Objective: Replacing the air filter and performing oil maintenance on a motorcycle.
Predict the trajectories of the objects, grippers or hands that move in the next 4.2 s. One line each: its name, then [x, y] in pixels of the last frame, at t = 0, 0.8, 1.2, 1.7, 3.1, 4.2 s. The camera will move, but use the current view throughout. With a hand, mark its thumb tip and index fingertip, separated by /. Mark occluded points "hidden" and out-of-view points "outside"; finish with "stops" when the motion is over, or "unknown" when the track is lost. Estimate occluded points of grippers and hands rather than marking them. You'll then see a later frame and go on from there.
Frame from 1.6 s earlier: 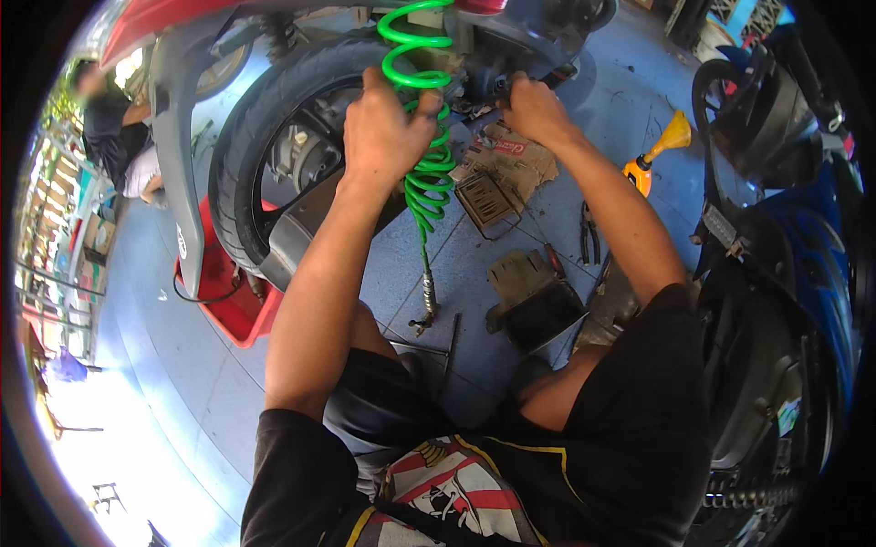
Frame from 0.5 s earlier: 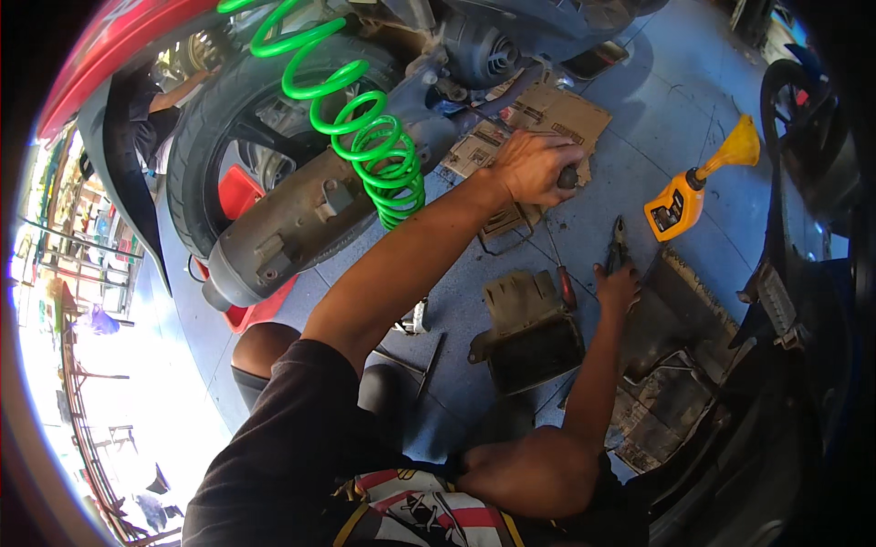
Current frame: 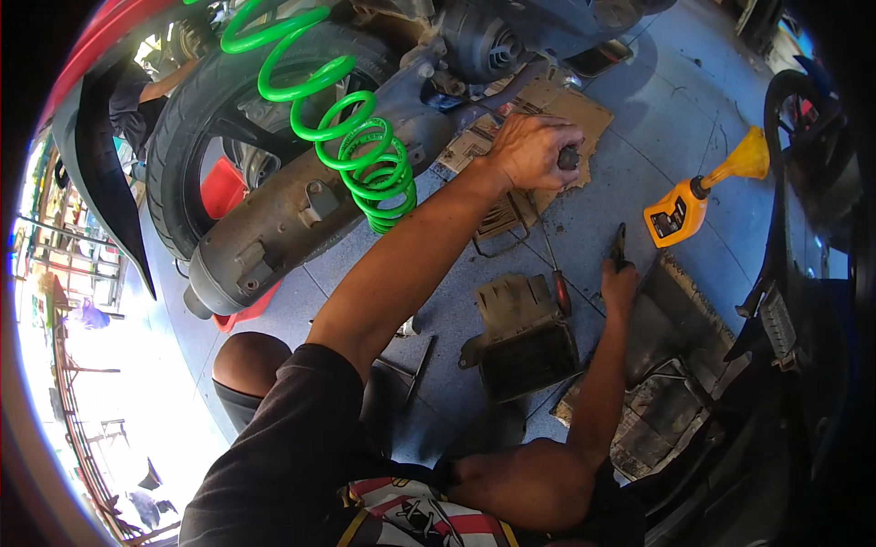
dark-handled pliers: [619, 248] [608, 205] [576, 176] [603, 213] hidden [332, 352]
left hand: [571, 175]/[565, 146] [572, 160]/[569, 135] [564, 158]/[566, 131] [562, 161]/[563, 136] [591, 286]/[617, 271] [317, 513]/[313, 470]
right hand: [603, 263]/[619, 265] [565, 225]/[624, 203] [537, 205]/[598, 173] [549, 216]/[618, 200] [596, 244]/[585, 229] [342, 376]/[326, 337]

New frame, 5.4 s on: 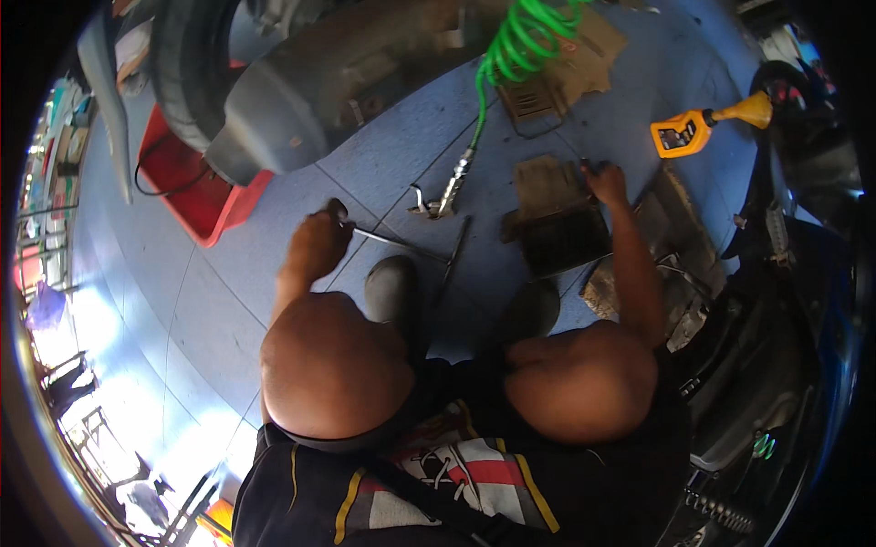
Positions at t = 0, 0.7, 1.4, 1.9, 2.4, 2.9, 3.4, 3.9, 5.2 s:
green coiled air hose with blow gun: [520, 48] [520, 48] [520, 48] [520, 48] [520, 48] [520, 48] [667, 93] [604, 109] outside
red-handled screwdriver: [586, 170] [588, 209] [543, 264] [355, 285] [231, 180] hidden hidden hidden hidden
left hand: [349, 228]/[350, 215] [390, 263]/[384, 244] [300, 383]/[297, 383] [258, 546]/[250, 527] [146, 459]/[153, 460] [81, 375]/[83, 366] [50, 344]/[52, 325] unknown
right hand: [589, 172]/[606, 170] [575, 208]/[580, 212] [546, 284]/[556, 285] [361, 324]/[395, 331] [225, 211]/[243, 211] [178, 356]/[201, 373] outside outside unknown

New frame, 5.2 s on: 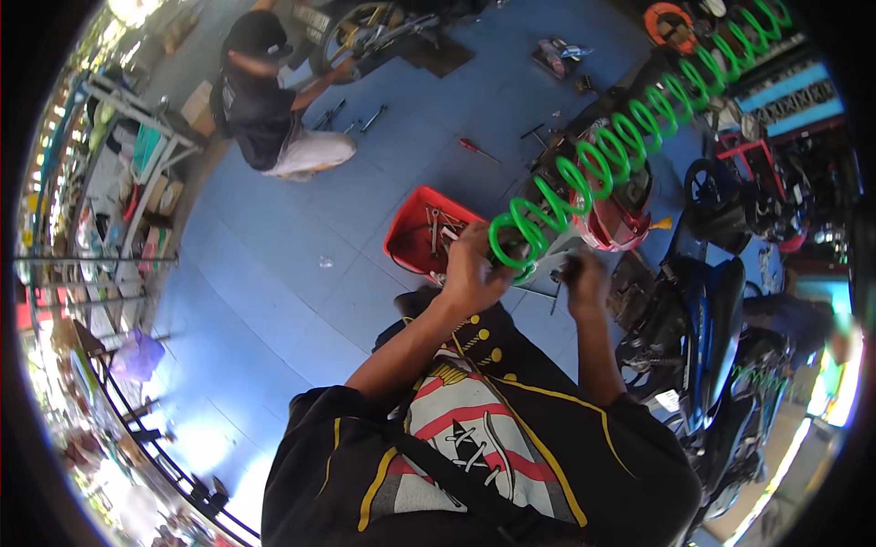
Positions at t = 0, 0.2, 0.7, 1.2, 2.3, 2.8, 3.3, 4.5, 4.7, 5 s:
green coiled air hose with blow gun: [575, 185] [537, 179] [608, 206] [597, 68] outside [608, 53] [578, 97] [564, 88] [529, 92] [560, 20]
left hand: [517, 265]/[524, 244] [527, 251]/[532, 230] [544, 267]/[559, 229] [534, 102]/[531, 105] [596, 11]/[594, 10] [656, 14]/[660, 16] [682, 20]/[696, 26] stops
right hand: [587, 246]/[574, 245] [503, 238]/[494, 248] [452, 173]/[447, 184] [500, 82]/[497, 89] outside/[601, 4] [637, 106]/[632, 112] [614, 154]/[606, 161] [611, 188]/[601, 188] [585, 198]/[575, 196] [600, 138]/[594, 140]

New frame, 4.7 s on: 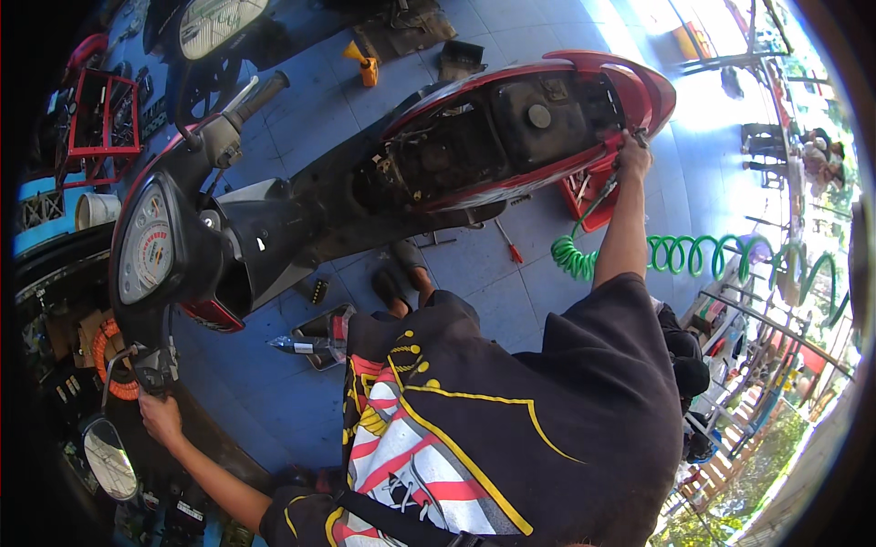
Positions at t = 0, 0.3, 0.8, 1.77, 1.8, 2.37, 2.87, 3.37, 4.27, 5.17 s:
green coiled air hose with blow gun: [657, 253] [680, 320] [610, 268] [609, 244] [607, 238] [666, 282] [614, 250] [657, 273] [629, 289] [588, 191]
left hand: [164, 396]/[142, 383] [164, 392]/[143, 382] [167, 396]/[145, 384] [167, 402]/[140, 381] [167, 403]/[140, 382] [169, 404]/[143, 385] [172, 412]/[145, 395] [172, 410]/[145, 394] [164, 399]/[144, 389] [165, 404]/[145, 391]
right hand: [614, 130]/[614, 138] [534, 176]/[538, 179] [470, 182]/[479, 189] [420, 179]/[424, 172] [420, 187]/[424, 179] [404, 175]/[412, 168] [415, 160]/[425, 161] [451, 137]/[456, 132] [458, 187]/[463, 186] [463, 191]/[470, 192]

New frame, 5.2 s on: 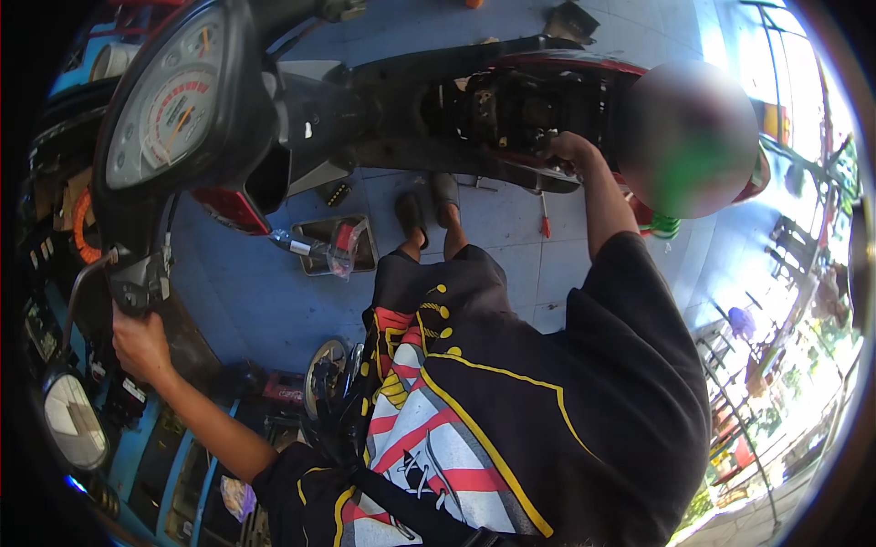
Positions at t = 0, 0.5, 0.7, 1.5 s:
green coiled air hose with blow gun: [665, 219] [711, 476] [702, 495] [663, 216]
right hand: [549, 157]/[553, 160] [616, 176]/[618, 188] [597, 166]/[603, 172] [519, 119]/[524, 115]

